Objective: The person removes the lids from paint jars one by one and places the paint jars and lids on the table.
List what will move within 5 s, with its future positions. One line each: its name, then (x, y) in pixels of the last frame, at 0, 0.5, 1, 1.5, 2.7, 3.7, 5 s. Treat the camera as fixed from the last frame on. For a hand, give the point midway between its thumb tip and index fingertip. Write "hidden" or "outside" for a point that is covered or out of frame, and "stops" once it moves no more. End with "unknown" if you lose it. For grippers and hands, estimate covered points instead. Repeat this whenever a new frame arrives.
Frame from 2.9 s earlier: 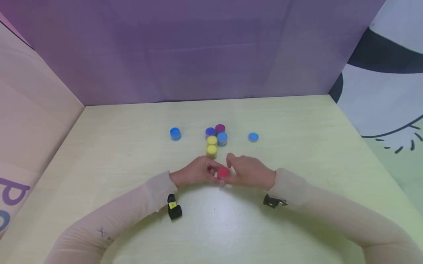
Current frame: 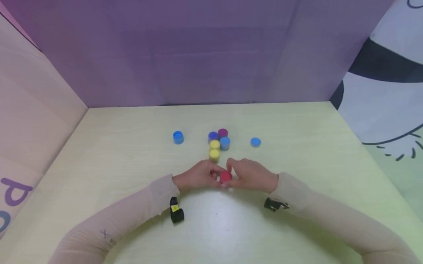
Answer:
red paint jar: (225, 181) (226, 182) (225, 181) (225, 181) (225, 181) (226, 181) (217, 175)
red jar lid: (225, 177) (226, 177) (226, 177) (226, 177) (226, 176) (228, 175) (255, 149)
left hand: (229, 183) (229, 184) (230, 183) (230, 183) (230, 183) (230, 183) (221, 178)
right hand: (227, 181) (225, 180) (226, 180) (228, 180) (227, 180) (229, 177) (256, 152)

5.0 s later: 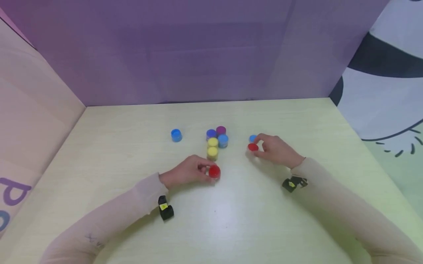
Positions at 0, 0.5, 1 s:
red paint jar: (214, 172) (202, 167) (187, 158)
red jar lid: (253, 147) (262, 140) (266, 138)
left hand: (219, 176) (207, 170) (191, 161)
right hand: (254, 149) (264, 143) (267, 141)

